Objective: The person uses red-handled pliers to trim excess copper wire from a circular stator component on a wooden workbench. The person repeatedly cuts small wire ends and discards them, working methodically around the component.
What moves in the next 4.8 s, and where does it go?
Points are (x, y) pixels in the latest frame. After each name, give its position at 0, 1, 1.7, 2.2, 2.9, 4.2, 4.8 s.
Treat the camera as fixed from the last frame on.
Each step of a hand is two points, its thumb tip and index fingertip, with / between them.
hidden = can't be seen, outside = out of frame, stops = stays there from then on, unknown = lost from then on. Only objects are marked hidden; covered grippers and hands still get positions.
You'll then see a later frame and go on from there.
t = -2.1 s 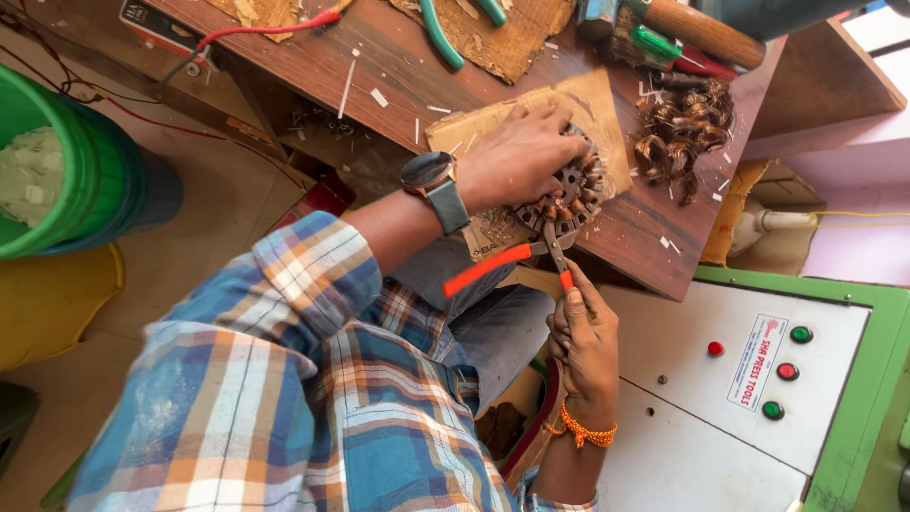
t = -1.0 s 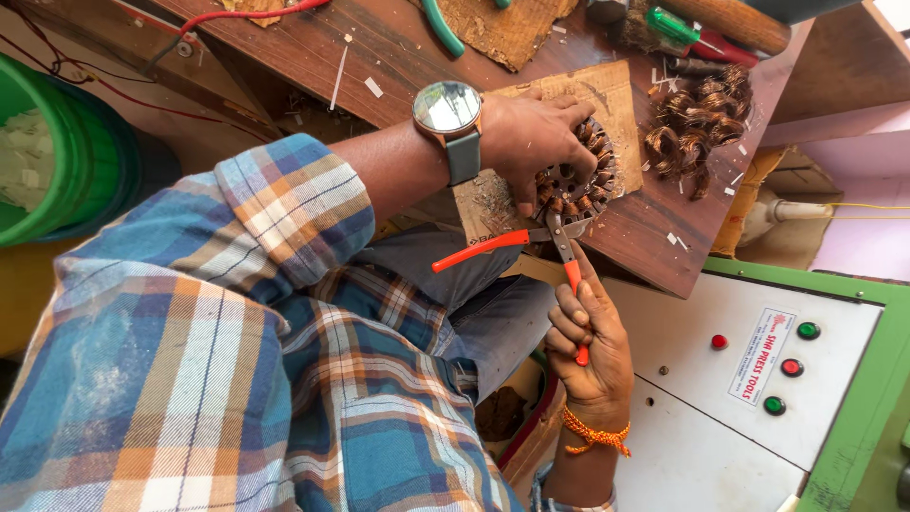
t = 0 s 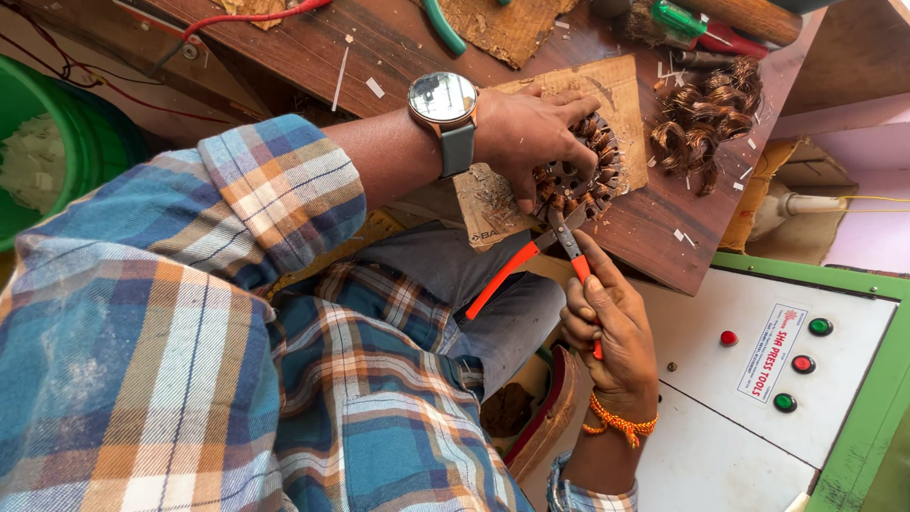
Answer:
red-handled cutting pliers: (555, 253) (566, 239) (566, 239) (567, 239) (567, 245) (563, 274) (550, 269)
left hand: (514, 217)/(584, 187) (530, 211)/(599, 175) (532, 207)/(600, 160) (496, 303)/(469, 295) (505, 321)/(505, 317) (626, 146)/(608, 115) (614, 144)/(589, 120)
right hand: (591, 279)/(576, 237) (603, 270)/(590, 235) (607, 270)/(588, 235) (617, 263)/(585, 227) (608, 280)/(580, 256) (567, 312)/(581, 273) (564, 294)/(592, 264)

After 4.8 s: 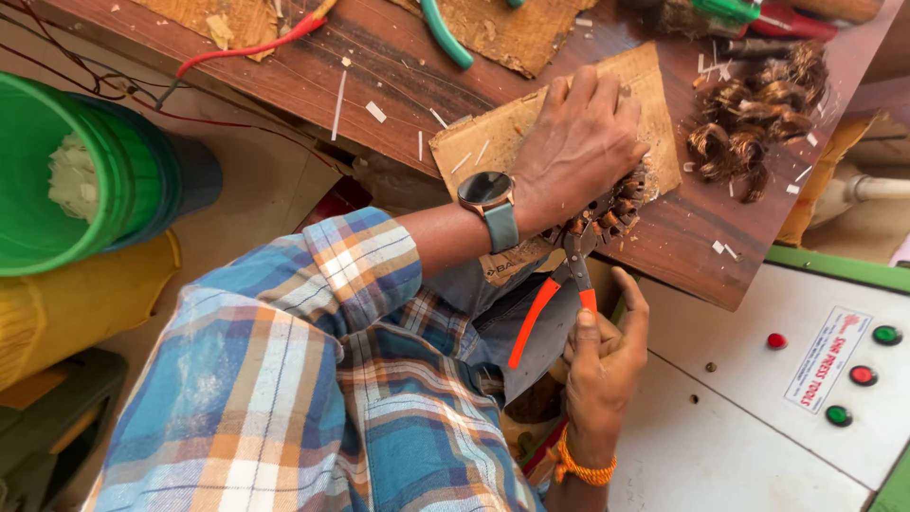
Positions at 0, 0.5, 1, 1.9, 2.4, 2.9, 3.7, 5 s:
red-handled cutting pliers: (569, 284) (559, 277) (558, 279) (565, 287) (561, 331) (643, 348) (636, 256) (580, 254)
round stator with copper windings: (597, 189) (590, 189) (593, 186) (595, 188) (589, 191) (600, 141) (600, 141) (603, 171)
square cardboard piece: (556, 161) (556, 161) (556, 161) (556, 161) (561, 165) (570, 128) (570, 128) (587, 138)
left hand: (642, 146)/(613, 120) (642, 149)/(608, 117) (642, 151)/(612, 115) (645, 147)/(621, 117) (645, 165)/(623, 132) (695, 103)/(646, 86) (598, 234)/(575, 289) (620, 148)/(618, 109)
right hand: (584, 313)/(615, 278) (557, 318)/(513, 294) (558, 307)/(512, 295) (540, 317)/(525, 293) (555, 354)/(553, 340) (675, 391)/(638, 341) (650, 279)/(643, 259) (617, 285)/(591, 271)

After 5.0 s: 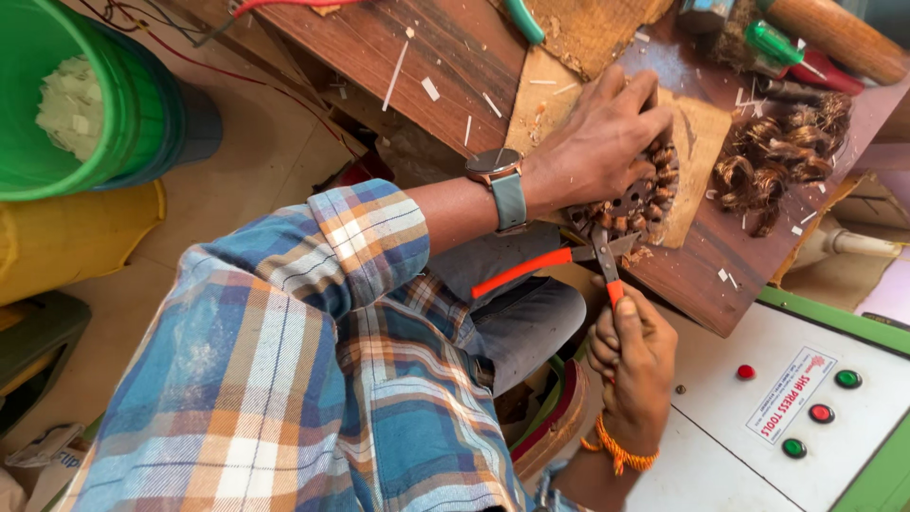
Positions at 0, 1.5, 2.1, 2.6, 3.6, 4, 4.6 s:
red-handled cutting pliers: (589, 265) (591, 270) (566, 338) (571, 269) (623, 363) (661, 362) (585, 274)
round stator with copper windings: (624, 188) (627, 175) (627, 175) (640, 208) (627, 182) (627, 182) (624, 200)
left hand: (643, 169)/(648, 130) (502, 338)/(499, 335) (615, 272)/(602, 258) (704, 192)/(708, 134) (617, 254)/(605, 241) (623, 336)/(621, 385) (682, 161)/(688, 129)
right hand: (621, 300)/(597, 282) (605, 309)/(602, 278) (594, 301)/(538, 274) (559, 296)/(514, 279) (608, 369)/(589, 346) (674, 379)/(689, 343) (608, 310)/(608, 279)

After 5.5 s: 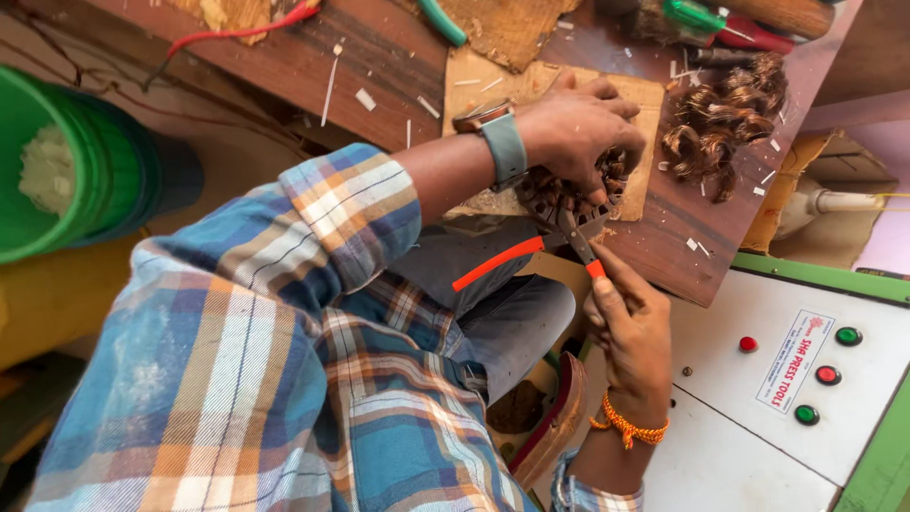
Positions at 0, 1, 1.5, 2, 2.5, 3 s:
red-handled cutting pliers: (566, 250) (580, 266) (570, 310) (546, 287) (572, 280) (565, 268)
round stator with copper windings: (574, 178) (573, 152) (573, 152) (583, 194) (579, 178) (571, 171)
square cardboard piece: (552, 141) (552, 141) (552, 141) (552, 153) (547, 160) (536, 154)
left hand: (591, 209)/(633, 158) (497, 362)/(497, 351) (600, 234)/(599, 222) (635, 165)/(633, 140) (607, 140)/(624, 97) (583, 132)/(605, 104)
right hand: (598, 281)/(592, 246) (607, 292)/(594, 269) (556, 307)/(528, 287) (522, 323)/(508, 323) (582, 324)/(612, 284) (587, 293)/(597, 263)

